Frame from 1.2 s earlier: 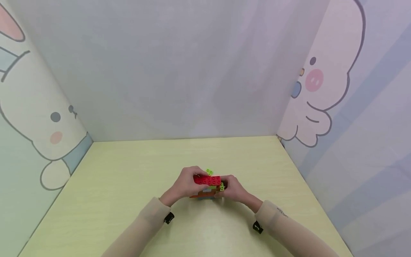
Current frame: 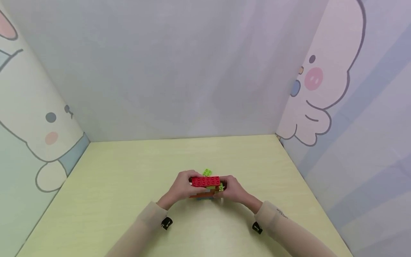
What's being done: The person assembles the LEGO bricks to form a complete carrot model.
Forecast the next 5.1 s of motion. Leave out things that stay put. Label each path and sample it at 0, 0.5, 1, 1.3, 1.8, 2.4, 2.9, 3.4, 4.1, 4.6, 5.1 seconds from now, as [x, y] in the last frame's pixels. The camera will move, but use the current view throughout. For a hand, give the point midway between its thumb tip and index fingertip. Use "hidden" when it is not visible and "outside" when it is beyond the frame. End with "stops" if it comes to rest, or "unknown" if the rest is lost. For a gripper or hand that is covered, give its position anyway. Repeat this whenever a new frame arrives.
lime green square brick: [201, 176] [201, 176] [201, 176] [201, 176] [201, 176] [201, 177] [188, 173] [182, 172] [190, 181] [192, 183] [194, 183]
left hand: [206, 187] [201, 192] [193, 196] [189, 193] [198, 179] [199, 181] [188, 176] [183, 175] [192, 185] [194, 187] [195, 187]

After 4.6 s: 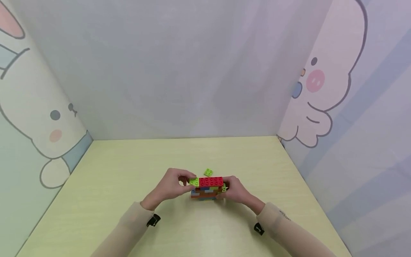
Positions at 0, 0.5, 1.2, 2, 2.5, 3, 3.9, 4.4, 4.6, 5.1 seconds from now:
lime green square brick: [208, 172] [208, 172] [208, 172] [208, 172] [208, 172] [208, 172] [208, 172] [208, 172] [208, 172] [217, 174]
right hand: [214, 194] [213, 193] [213, 193] [213, 193] [213, 193] [213, 194] [217, 178] [209, 175] [209, 176] [216, 177]

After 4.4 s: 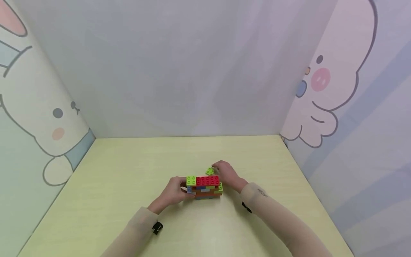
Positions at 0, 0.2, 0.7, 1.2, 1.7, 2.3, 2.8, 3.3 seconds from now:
lime green square brick: [210, 171] [210, 171] [219, 173] [222, 172] [222, 173] [219, 180] [220, 179] hidden
right hand: [212, 174] [211, 175] [218, 176] [221, 175] [221, 177] [218, 183] [217, 183] unknown

